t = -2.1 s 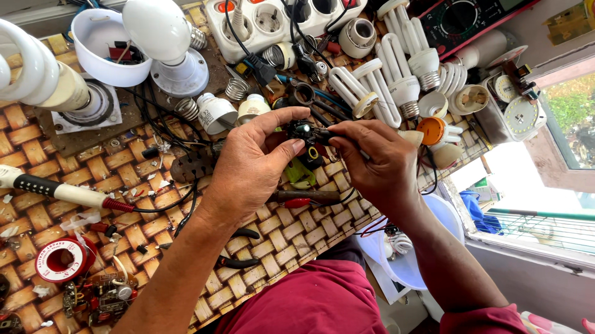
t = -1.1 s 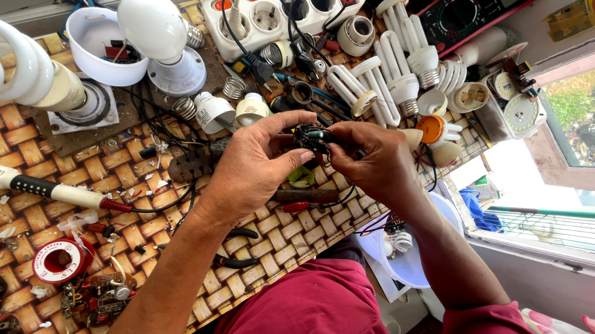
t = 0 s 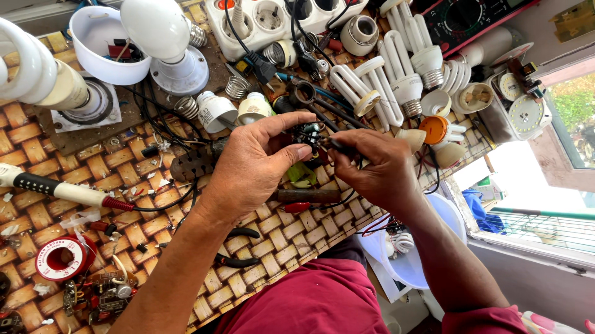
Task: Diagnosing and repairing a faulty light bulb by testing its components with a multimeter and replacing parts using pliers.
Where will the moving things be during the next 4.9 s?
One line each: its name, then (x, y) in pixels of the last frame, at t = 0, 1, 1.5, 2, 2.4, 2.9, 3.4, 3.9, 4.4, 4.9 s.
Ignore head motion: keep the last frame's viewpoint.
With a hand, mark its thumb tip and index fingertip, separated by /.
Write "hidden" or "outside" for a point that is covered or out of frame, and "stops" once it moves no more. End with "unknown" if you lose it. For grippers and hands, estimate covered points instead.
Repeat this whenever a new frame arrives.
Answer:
small round dark circuit board: (310, 135) (298, 122) (223, 173) (175, 216) (144, 238) (138, 239) stops
white U-tube fluorescent lamp with cream collar: (355, 91) (355, 91) (364, 78) (190, 203) (148, 242) (135, 295) (105, 325) outside outside outside
black-handled needle-nose pliers: (228, 249) (228, 249) (228, 249) (228, 249) (228, 249) (228, 249) (228, 249) (207, 245) (237, 208) (237, 223)
pair of red and black multimeter probes: (348, 151) (367, 156) stops
left hand: (312, 152)/(317, 117) (307, 138)/(301, 110) (230, 189)/(209, 168) (181, 229)/(146, 219) (144, 257)/(108, 235) (172, 299)/(137, 260) outside/(120, 282) outside/(143, 292) outside/(159, 293) outside/(156, 304)
right hand: (335, 151)/(330, 142) (354, 118)/(374, 89) (371, 99)/(387, 74) (232, 214)/(224, 154) (182, 241)/(156, 172) (163, 325)/(142, 222) (151, 252)/(145, 244) (204, 254)/(199, 239) (231, 227)/(224, 216) (220, 257)/(224, 238)

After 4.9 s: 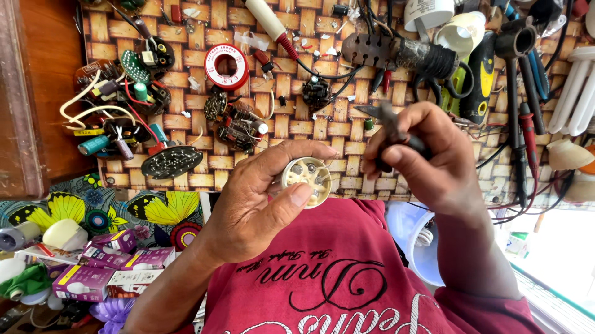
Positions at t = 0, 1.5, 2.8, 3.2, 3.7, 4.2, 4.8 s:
white U-tube fluorescent lamp with cream collar: (305, 182) (303, 180) (311, 193) (312, 196) (317, 201) (325, 206) (323, 202)
black-handled needle-nose pliers: (395, 133) (373, 168) (374, 180) (378, 186) (384, 183) (385, 182) (375, 176)
left hand: (305, 187)/(329, 158) (306, 185)/(328, 157) (318, 206)/(329, 173) (322, 207)/(334, 174) (333, 214)/(335, 173) (340, 218)/(341, 178) (347, 244)/(335, 179)
right hand: (390, 152)/(401, 138) (364, 176)/(371, 167) (367, 185)/(385, 189) (376, 195)/(386, 190) (383, 191)/(392, 186) (384, 193)/(396, 184) (377, 186)/(383, 177)

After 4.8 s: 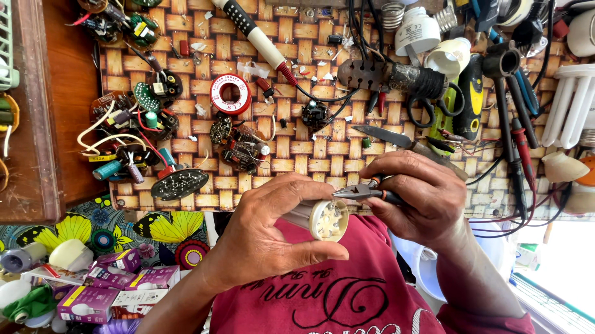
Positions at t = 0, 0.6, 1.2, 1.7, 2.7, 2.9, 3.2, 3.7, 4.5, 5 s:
white U-tube fluorescent lamp with cream collar: (321, 219) (328, 212) (343, 206) (332, 220) (329, 210) (326, 202) (313, 198) (308, 199) (313, 197) (268, 192)
black-handled needle-nose pliers: (372, 192) (377, 192) (361, 201) (364, 183) (386, 167) (398, 149) (396, 165) (370, 189) (374, 189) (389, 137)
left hand: (344, 259)/(332, 196) (350, 247)/(336, 186) (354, 228)/(351, 174) (327, 211)/(359, 189) (335, 226)/(352, 192) (339, 221)/(344, 186) (338, 227)/(327, 174) (342, 226)/(322, 176) (345, 221)/(320, 173) (296, 215)/(276, 171)
right hand: (372, 202)/(378, 193) (357, 211)/(379, 190) (357, 217)/(367, 198) (350, 212)/(363, 189) (365, 193)/(366, 198) (377, 178)/(379, 183) (391, 182)/(379, 176) (369, 201)/(370, 191) (373, 198)/(378, 201) (381, 146)/(391, 144)

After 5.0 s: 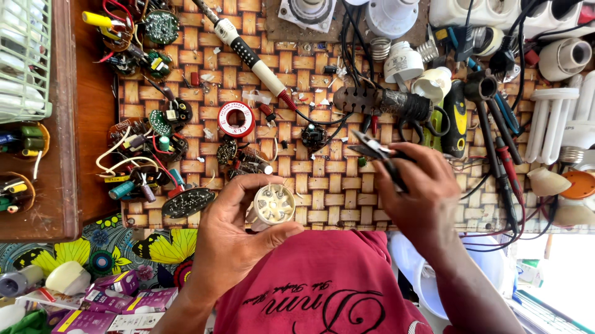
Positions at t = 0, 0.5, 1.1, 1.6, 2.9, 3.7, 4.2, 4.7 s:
small round dark circuit board: (313, 136) (311, 138) (315, 148) (305, 220) (308, 215) (305, 212) (324, 216) (327, 220)
white U-tube fluorescent lamp with cream collar: (271, 206) (275, 205) (275, 206) (284, 209) (283, 214) (305, 203) (328, 203) (337, 208)
left hand: (298, 228)/(279, 187) (292, 225)/(287, 178) (292, 229)/(281, 182) (310, 232)/(294, 187) (319, 238)/(300, 191) (308, 243)/(302, 190) (321, 237)/(316, 193) (326, 238)/(319, 200)
right hand: (376, 163)/(385, 161) (312, 142)/(321, 115) (326, 149)/(324, 138) (330, 229)/(322, 215) (330, 222)/(322, 209) (302, 223)/(312, 177) (317, 225)/(327, 184) (327, 222)/(333, 186)

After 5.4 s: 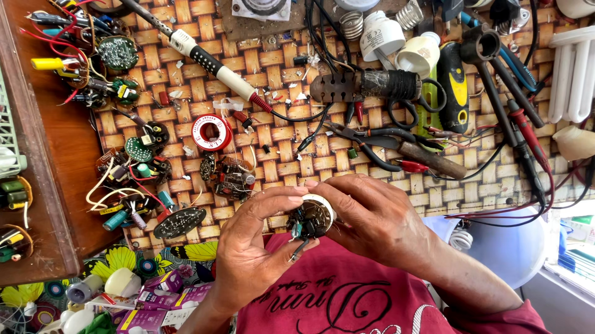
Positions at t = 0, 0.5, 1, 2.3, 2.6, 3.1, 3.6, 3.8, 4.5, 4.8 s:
small round dark circuit board: (310, 221) (310, 222) (311, 223) (300, 228) (300, 227) (303, 245) (303, 233) (300, 232) (298, 230) (294, 226)
white U-tube fluorescent lamp with cream collar: (319, 207) (317, 207) (317, 208) (306, 210) (306, 211) (307, 227) (305, 222) (303, 219) (300, 218) (296, 215)
left hand: (315, 241)/(298, 204) (313, 242)/(300, 207) (315, 242)/(302, 209) (306, 250)/(289, 211) (306, 249)/(289, 210) (308, 268)/(296, 224) (310, 256)/(294, 213) (308, 254)/(292, 210) (303, 254)/(289, 212) (303, 247)/(282, 206)
right hand: (316, 218)/(315, 188) (313, 221)/(313, 189) (316, 222)/(314, 191) (343, 225)/(339, 218) (333, 229)/(333, 219) (355, 228)/(344, 233) (348, 227)/(339, 229) (342, 232)/(337, 225) (349, 227)/(342, 222) (350, 220)/(341, 207)

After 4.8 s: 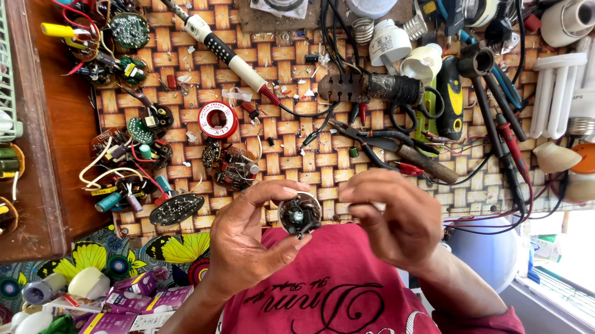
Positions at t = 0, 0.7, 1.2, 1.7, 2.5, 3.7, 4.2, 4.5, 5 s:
small round dark circuit board: (299, 214) (272, 190) (275, 167) (280, 178) (293, 203) (297, 248) (298, 244) (297, 240) (282, 240)
white U-tube fluorescent lamp with cream collar: (302, 204) (291, 219) (284, 213) (286, 227) (293, 249) (288, 243) (289, 241) (287, 247) (275, 248)
black-handled needle-nose pliers: (363, 140) (369, 144) (380, 161) (347, 185) (344, 213) (352, 220) (348, 226) (348, 222) (476, 165)
left hand: (307, 236)/(290, 194) (266, 214)/(270, 174) (261, 183)/(276, 174) (266, 191)/(274, 192) (281, 214)/(292, 207) (308, 270)/(291, 229) (308, 265)/(293, 226) (308, 260)/(286, 225) (295, 261)/(274, 229)
right hand: (357, 209)/(346, 199) (365, 153)/(379, 148) (369, 167)/(386, 166) (336, 193)/(345, 185) (336, 221)/(348, 214) (348, 227)/(355, 220) (344, 234)/(356, 228) (344, 229)/(349, 224) (455, 178)/(427, 191)

